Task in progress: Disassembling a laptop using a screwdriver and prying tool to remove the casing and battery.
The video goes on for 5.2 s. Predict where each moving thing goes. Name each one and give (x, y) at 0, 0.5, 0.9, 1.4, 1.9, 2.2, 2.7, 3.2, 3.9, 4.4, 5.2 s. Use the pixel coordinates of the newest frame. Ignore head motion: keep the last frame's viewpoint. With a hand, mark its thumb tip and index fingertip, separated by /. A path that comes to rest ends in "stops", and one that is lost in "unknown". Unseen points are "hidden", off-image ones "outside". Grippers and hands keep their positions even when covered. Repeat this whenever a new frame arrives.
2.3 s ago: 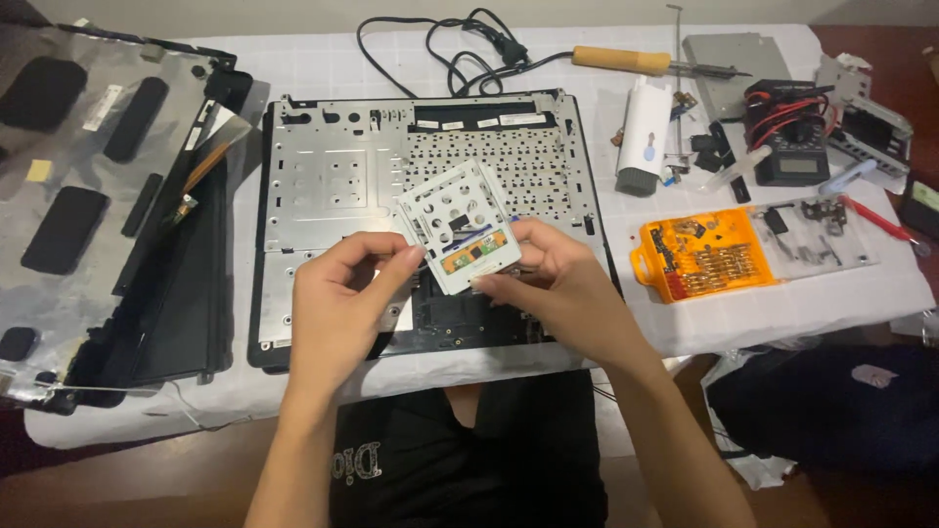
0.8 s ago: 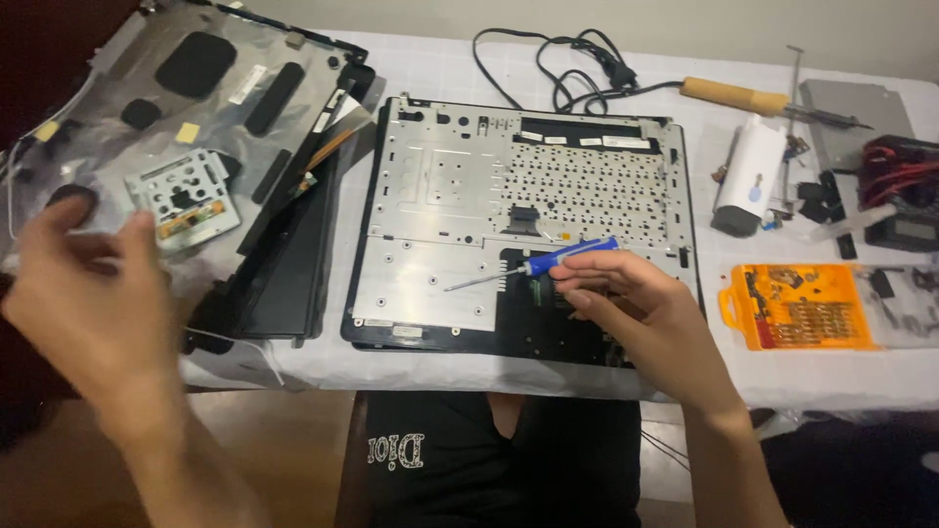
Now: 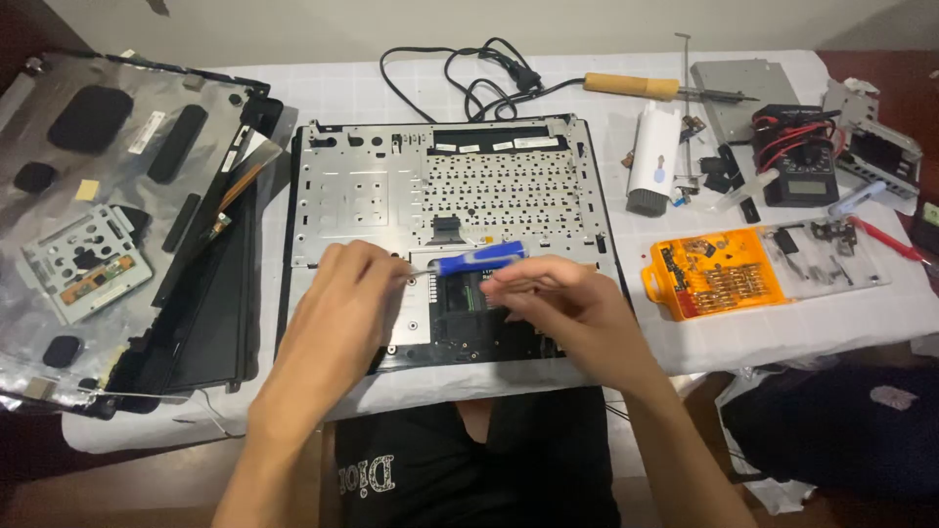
blue-handled screwdriver: (461, 263) (417, 240) (557, 254) (644, 231) (673, 227) (719, 216) (669, 217) (692, 221) (695, 220) (704, 221) (706, 227)
laptop top case with keyboard: (448, 239) (448, 239) (448, 239) (449, 242) (444, 245) (489, 207) (275, 134) (401, 196) (434, 195) (438, 184) (440, 184)
left hand: (400, 292)/(403, 270) (345, 282)/(362, 275) (465, 253)/(487, 248) (491, 330)/(485, 309) (508, 341)/(469, 322) (468, 316)/(445, 304) (185, 380)/(197, 270) (298, 274)/(325, 300) (239, 295)/(336, 247) (335, 266)/(352, 240) (359, 275)/(361, 242)
right hand: (511, 301)/(497, 283) (576, 268)/(568, 259) (532, 262)/(509, 238) (657, 214)/(617, 209) (702, 211)/(653, 196) (771, 206)/(718, 174) (694, 201)/(658, 180) (683, 203)/(652, 202) (661, 209)/(645, 198) (663, 201)/(645, 189) (669, 212)/(651, 189)

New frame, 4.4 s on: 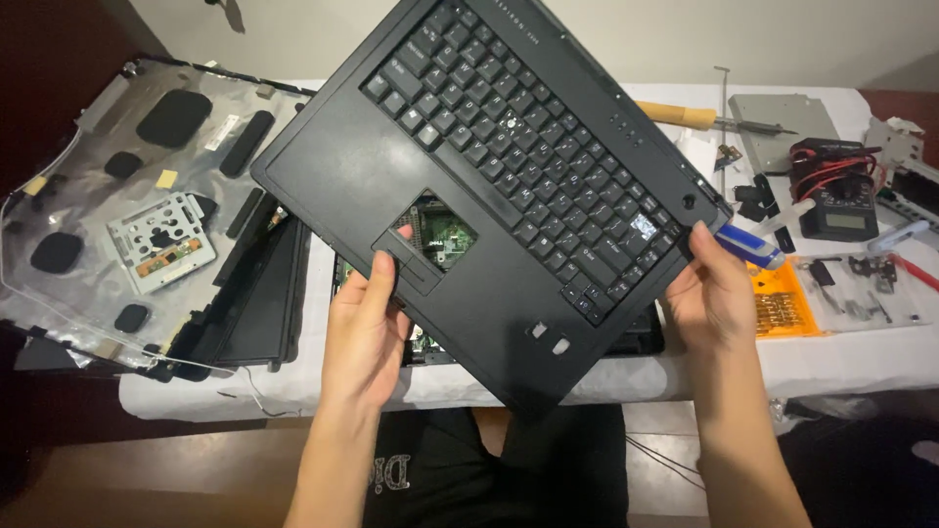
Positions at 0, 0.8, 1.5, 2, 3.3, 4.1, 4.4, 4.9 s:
blue-handled screwdriver: (741, 242) (747, 247) (739, 246) (711, 247) (699, 259) (697, 261) (692, 268) (663, 259)
laptop top case with keyboard: (484, 188) (490, 187) (499, 209) (342, 171) (190, 172) (338, 154) stops
laptop base with motherboard: (445, 239) (445, 239) (445, 239) (445, 239) (445, 239) (445, 239) (445, 239) (488, 249)
left hand: (389, 251)/(405, 231) (409, 262)/(412, 234) (413, 263)/(408, 223) (295, 276)/(279, 240) (179, 251)/(161, 244) (222, 276)/(272, 251) (327, 272)/(333, 250) (380, 290)/(376, 268)
right hand: (700, 218)/(683, 206) (706, 228)/(689, 206) (690, 224)/(706, 211) (714, 221)/(692, 231) (685, 226)/(656, 241) (680, 222)/(651, 238) (673, 228)/(645, 241) (659, 242)/(631, 231)

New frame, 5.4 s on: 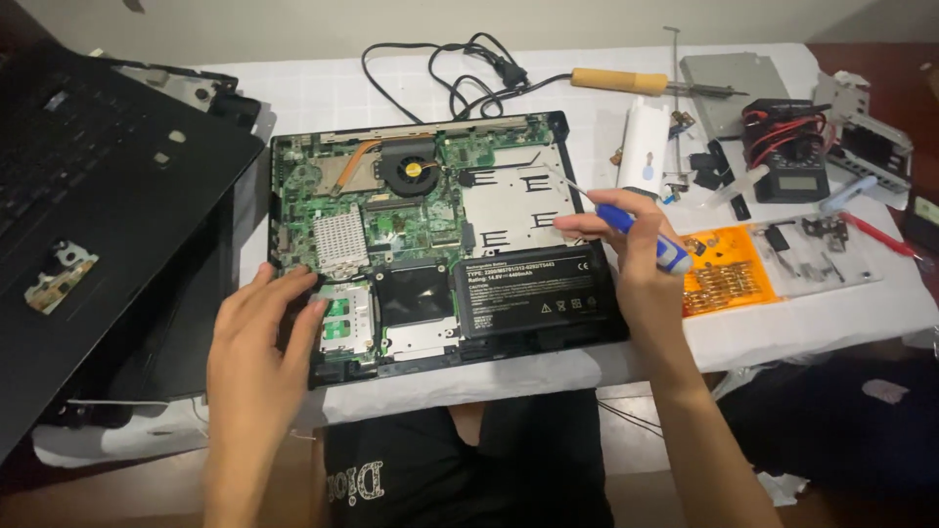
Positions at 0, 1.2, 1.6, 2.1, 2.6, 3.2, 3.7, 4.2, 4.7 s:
blue-handled screwdriver: (631, 230) (523, 176) (502, 195) (503, 180) (508, 191) (509, 189) (506, 187) (498, 201) (484, 201)
black laptop battery: (534, 292) (534, 292) (532, 289) (534, 288) (575, 285) (561, 288) (665, 265) (563, 102) (327, 67)
left hand: (317, 307)/(315, 280) (488, 233)/(480, 245) (463, 219)/(436, 235) (469, 212)/(454, 223) (473, 219)/(454, 229) (473, 217)/(456, 227) (469, 216)/(447, 223) (462, 212)/(448, 228) (442, 223)/(453, 226)
right hand: (652, 205)/(596, 198) (479, 211)/(496, 197) (605, 262)/(604, 262) (609, 258)/(599, 258) (655, 261)/(643, 255) (633, 263)/(637, 244) (765, 239)/(756, 223) (667, 51)/(646, 45) (385, 25)/(382, 32)

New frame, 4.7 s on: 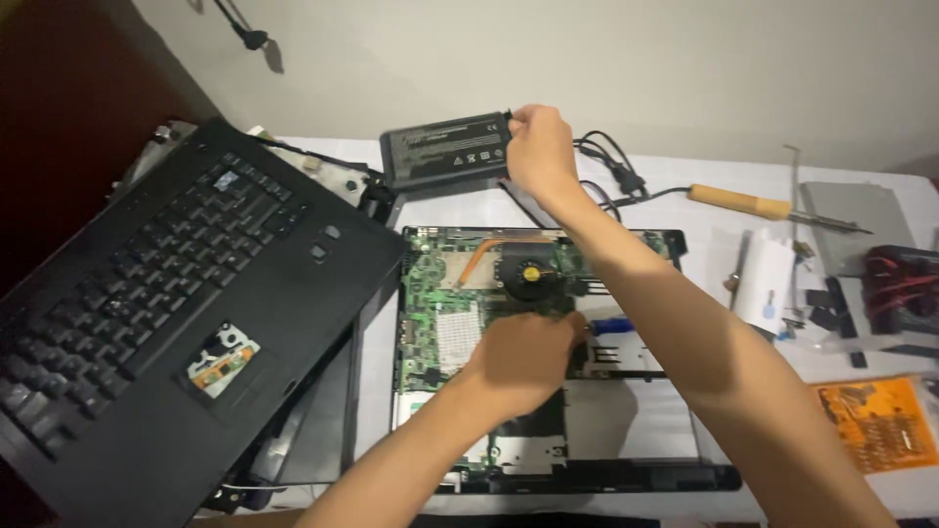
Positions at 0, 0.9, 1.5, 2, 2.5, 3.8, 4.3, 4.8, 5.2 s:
blue-handled screwdriver: (605, 326) (614, 325) (610, 322) (602, 253) (582, 270) stops
black laptop battery: (450, 151) (440, 186) stops
orange screwdriver bit case with clear lid: (902, 419) (902, 419) (902, 419) (875, 417) (868, 414) stops
left hand: (562, 343)/(566, 339) (551, 343)/(572, 335) (576, 333)/(552, 350) (559, 281)/(561, 307) (546, 296)/(539, 307) (550, 294)/(544, 310) (551, 296)/(543, 309) (550, 294)/(544, 309) (551, 293)/(544, 301)
right hand: (515, 122)/(508, 124) (547, 182)/(542, 175) (793, 415)/(789, 387) (735, 412)/(733, 379) (636, 255)/(640, 252) (643, 241)/(640, 252) (658, 235)/(655, 235) (666, 256)/(670, 224) (676, 244)/(679, 231)

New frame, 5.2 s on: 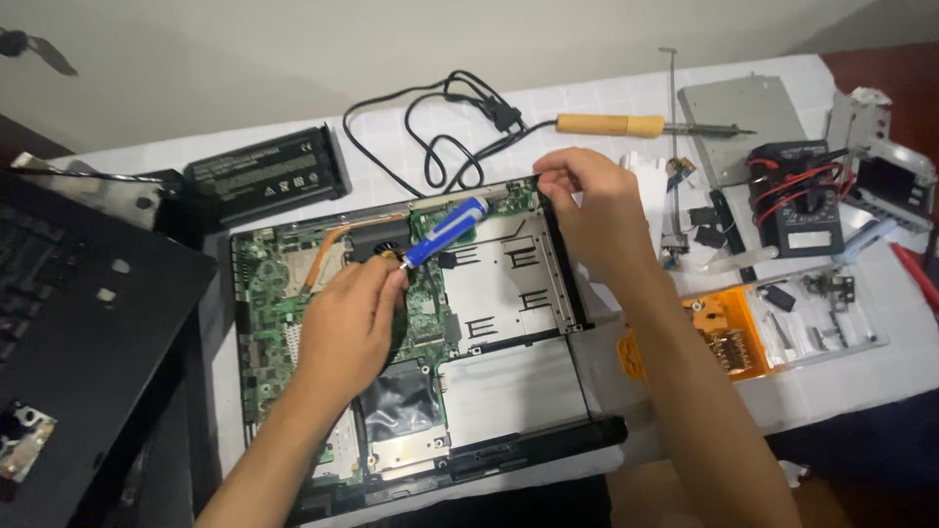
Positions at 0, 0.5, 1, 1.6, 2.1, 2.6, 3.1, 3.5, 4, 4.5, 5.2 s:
blue-handled screwdriver: (436, 239) (322, 191) (271, 170) (364, 187) (314, 186) (333, 200) (330, 196) (332, 195) (337, 194) (342, 181) (351, 182)
left hand: (400, 277)/(403, 285) (305, 245)/(331, 255) (281, 239)/(300, 226) (395, 230)/(400, 226) (351, 238)/(363, 225) (364, 249)/(375, 237) (364, 248)/(377, 237) (364, 250)/(377, 238) (370, 247)/(384, 240) stops
right hand: (541, 187)/(538, 172) (547, 185)/(542, 180) (479, 204)/(476, 184) (382, 223)/(357, 190) (425, 246)/(422, 226) (451, 262)/(444, 249) (424, 250)/(421, 253) (428, 247)/(430, 249) (426, 236)/(433, 237) (428, 236)/(429, 237) (422, 246)/(423, 243)

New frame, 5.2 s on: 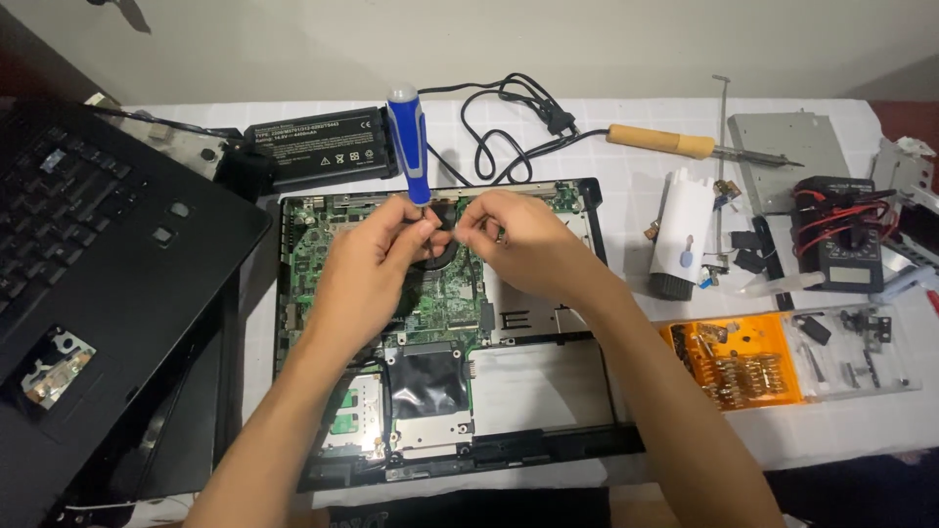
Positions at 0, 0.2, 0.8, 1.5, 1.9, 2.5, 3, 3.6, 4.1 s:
blue-handled screwdriver: (412, 158) (412, 165) (400, 157) (352, 146) (343, 152) (314, 144) (339, 147) (376, 142) (357, 151)
left hand: (423, 224)/(430, 226) (421, 226)/(430, 231) (411, 220)/(418, 228) (363, 205)/(382, 202) (351, 200)/(371, 196) (346, 193)/(359, 182) (368, 196)/(377, 191) (389, 201)/(384, 202) (381, 189)/(371, 158)
right hand: (467, 233)/(467, 232) (471, 248)/(465, 235) (479, 242)/(465, 225) (482, 246)/(468, 233) (485, 247)/(466, 235) (489, 240)/(463, 241) (479, 244)/(471, 238) (341, 148)/(339, 93) (347, 161)/(317, 129)

